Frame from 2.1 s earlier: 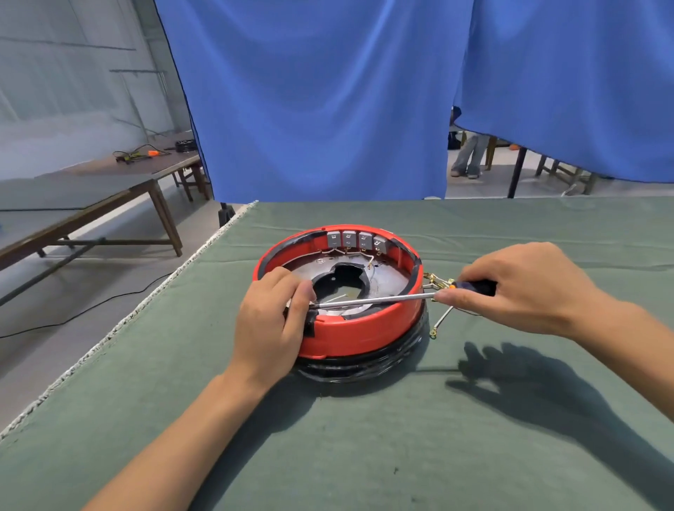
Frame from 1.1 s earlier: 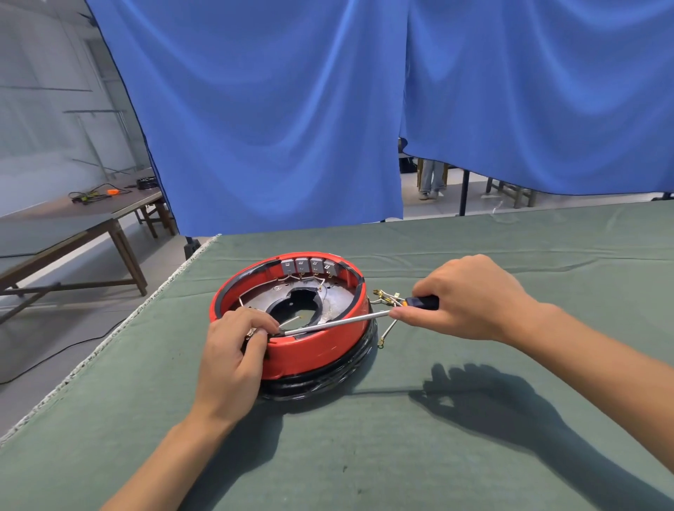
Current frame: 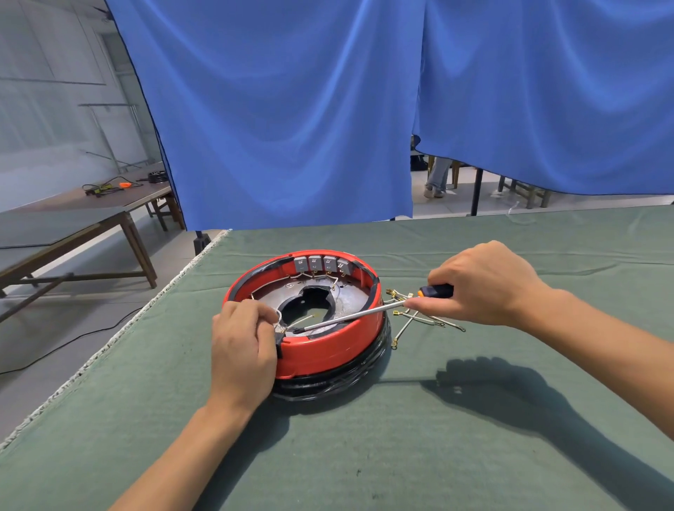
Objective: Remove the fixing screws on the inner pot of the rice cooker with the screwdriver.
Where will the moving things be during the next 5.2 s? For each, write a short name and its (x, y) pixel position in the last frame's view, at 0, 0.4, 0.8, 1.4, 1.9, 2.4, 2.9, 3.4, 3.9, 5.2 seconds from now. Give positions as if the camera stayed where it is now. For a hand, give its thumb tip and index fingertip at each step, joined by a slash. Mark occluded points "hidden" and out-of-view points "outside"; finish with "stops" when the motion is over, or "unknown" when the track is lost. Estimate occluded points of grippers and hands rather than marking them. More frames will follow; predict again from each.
long screwdriver with dark and orange handle: (395, 305) (391, 309) (390, 309) (392, 319) (382, 306) (392, 308) (394, 309) (408, 296) (378, 268) (362, 306)
red and black rice cooker body: (306, 325) (307, 325) (307, 325) (306, 325) (306, 324) (306, 323) (307, 324) (316, 324) (324, 340) (285, 399)
left hand: (261, 320)/(276, 322) (264, 310)/(277, 332) (262, 304)/(276, 322) (259, 326)/(273, 317) (259, 329)/(273, 331) (261, 327)/(274, 329) (260, 327)/(275, 330) (273, 324)/(270, 306) (249, 321)/(252, 284) (272, 276)/(249, 304)
right hand: (406, 298)/(456, 292) (403, 303)/(452, 297) (404, 305)/(448, 297) (409, 317)/(455, 312) (390, 297)/(438, 296) (403, 297)/(449, 301) (405, 300)/(450, 306) (416, 293)/(477, 306) (381, 272)/(443, 288) (366, 306)/(420, 314)

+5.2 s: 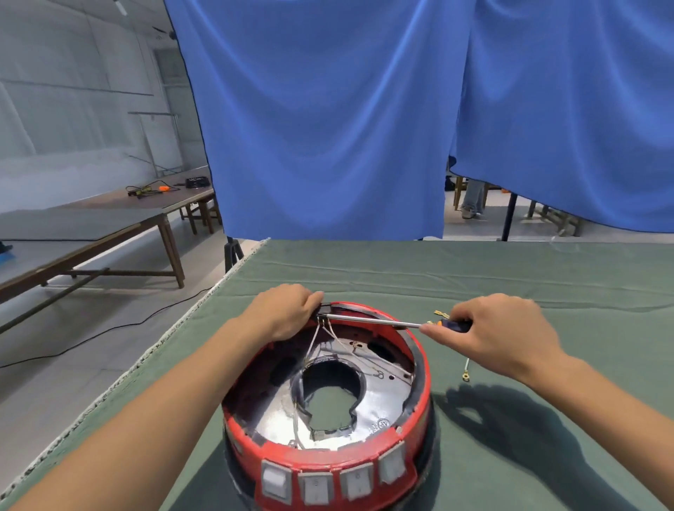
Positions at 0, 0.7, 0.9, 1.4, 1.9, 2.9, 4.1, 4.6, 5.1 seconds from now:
long screwdriver with dark and orange handle: (415, 326) (435, 322) (430, 323) (430, 323) (428, 320) (433, 324) (445, 333) (443, 342) (439, 347)
left hand: (321, 288)/(298, 314) (327, 290)/(323, 307) (323, 293)/(328, 299) (323, 293)/(331, 300) (319, 290)/(320, 305) (331, 290)/(322, 310) (335, 297)/(321, 316) (333, 296)/(319, 319) (333, 297)/(315, 321)
right hand: (421, 326)/(473, 339) (444, 322)/(502, 333) (441, 321)/(492, 332) (437, 325)/(488, 333) (435, 320)/(491, 339) (442, 325)/(497, 336) (456, 335)/(517, 347) (452, 341)/(508, 360) (444, 343)/(499, 365)

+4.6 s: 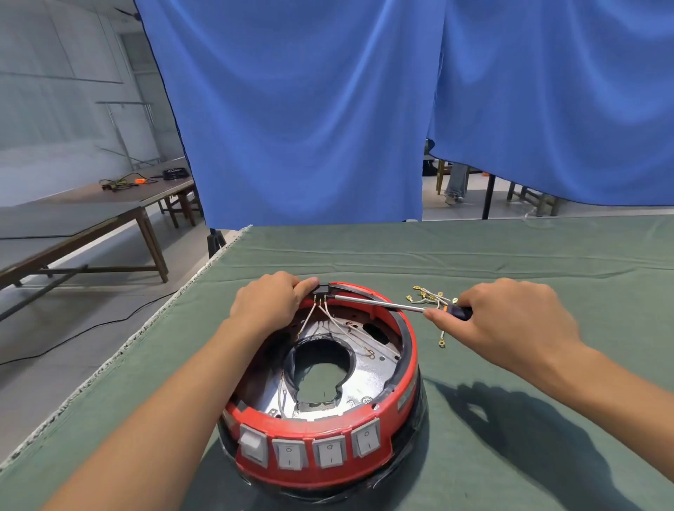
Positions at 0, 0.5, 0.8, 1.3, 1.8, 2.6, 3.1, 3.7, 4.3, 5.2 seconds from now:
long screwdriver with dark and orange handle: (418, 310) (414, 314) (417, 310) (415, 297) (416, 294) (416, 308) (417, 303) (418, 294) (416, 281) (420, 293)
left hand: (314, 275)/(301, 298) (313, 275)/(297, 300) (314, 275)/(294, 302) (315, 275)/(295, 304) (312, 275)/(299, 298) (306, 275)/(307, 283) (308, 276)/(307, 286) (306, 277)/(307, 291) stops
right hand: (425, 307)/(478, 323) (418, 310)/(469, 328) (423, 308)/(480, 326) (422, 296)/(472, 304) (427, 296)/(464, 323) (423, 301)/(475, 322) (424, 301)/(471, 310) (426, 295)/(464, 296) (424, 279)/(465, 281) (429, 292)/(462, 293)

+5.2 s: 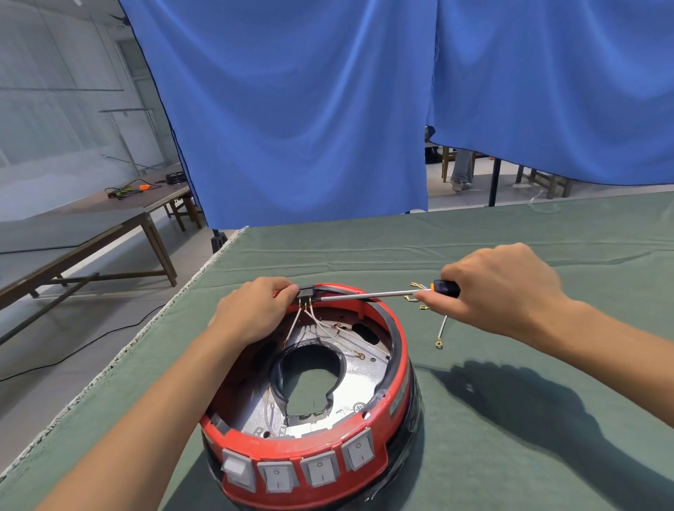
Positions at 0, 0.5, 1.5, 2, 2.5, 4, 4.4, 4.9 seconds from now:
long screwdriver with dark and orange handle: (411, 293) (414, 304) (396, 302) (385, 303) (385, 303) (390, 257) (410, 274) (389, 306)
short white wire with brass terminals: (293, 325) (293, 325) (293, 325) (293, 325) (293, 325) (293, 325) (293, 325) (292, 392)
left hand: (294, 281)/(296, 295) (298, 278)/(297, 290) (298, 280)/(295, 294) (299, 278)/(296, 289) (300, 279)/(298, 288) (299, 280)/(290, 303) (271, 274)/(279, 279) (316, 361)/(311, 357)
right hand: (419, 292)/(457, 290) (421, 303)/(474, 310) (396, 298)/(454, 308) (382, 294)/(449, 306) (384, 295)/(448, 307) (394, 252)/(430, 249) (417, 273)/(466, 272) (392, 305)/(440, 321)

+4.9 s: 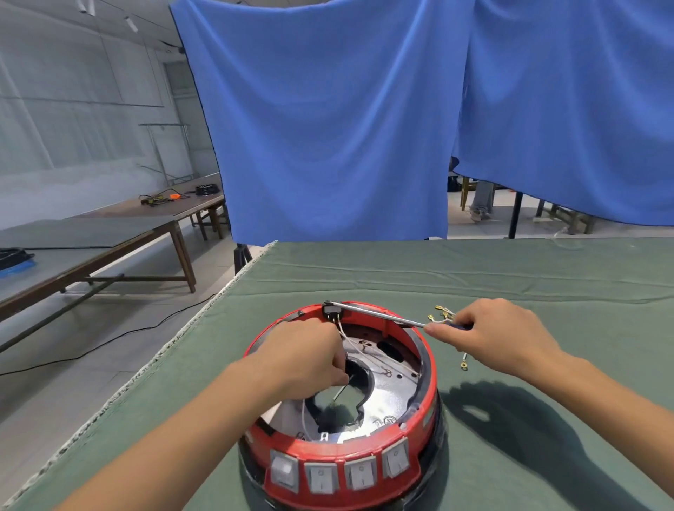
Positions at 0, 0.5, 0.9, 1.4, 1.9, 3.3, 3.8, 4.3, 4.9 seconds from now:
long screwdriver with dark and orange handle: (419, 325) (410, 329) (415, 281) (399, 291) (397, 285) (418, 309) (417, 310) (415, 312) (414, 318)
red and black rice cooker body: (340, 406) (340, 406) (338, 404) (340, 401) (344, 386) (340, 372) (339, 373) (341, 372) (338, 367)
short white wire with brass terminals: (341, 390) (343, 359) (345, 332) (392, 299) hidden hidden hidden hidden hidden
left hand: (350, 370)/(343, 366) (340, 377)/(343, 373) (334, 319)/(315, 322) (377, 297)/(379, 301) (337, 285)/(339, 292) (336, 278)/(336, 284) stops
right hand: (424, 323)/(467, 343) (413, 323)/(454, 349) (413, 317)/(441, 334) (391, 319)/(416, 331) (392, 306)/(416, 319) (423, 303)/(477, 328) (421, 305)/(476, 329) (417, 306)/(474, 333) (411, 311)/(451, 334)

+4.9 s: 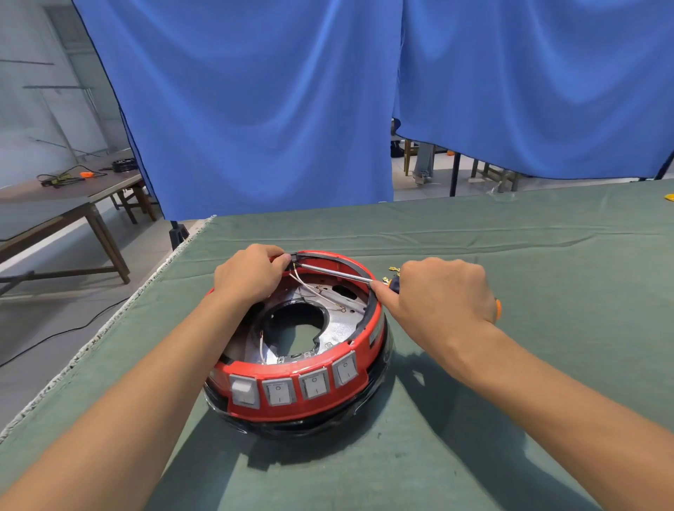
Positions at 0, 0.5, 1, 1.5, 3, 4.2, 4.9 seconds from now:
long screwdriver with dark and orange handle: (371, 281) (374, 278) (376, 271) (375, 276) (379, 280) (380, 278) (385, 260)
right hand: (367, 274)/(409, 293) (369, 272)/(416, 290) (378, 266)/(430, 283) (371, 274)/(413, 289) (376, 281)/(399, 285) (380, 284)/(404, 280) (389, 263)/(404, 255)

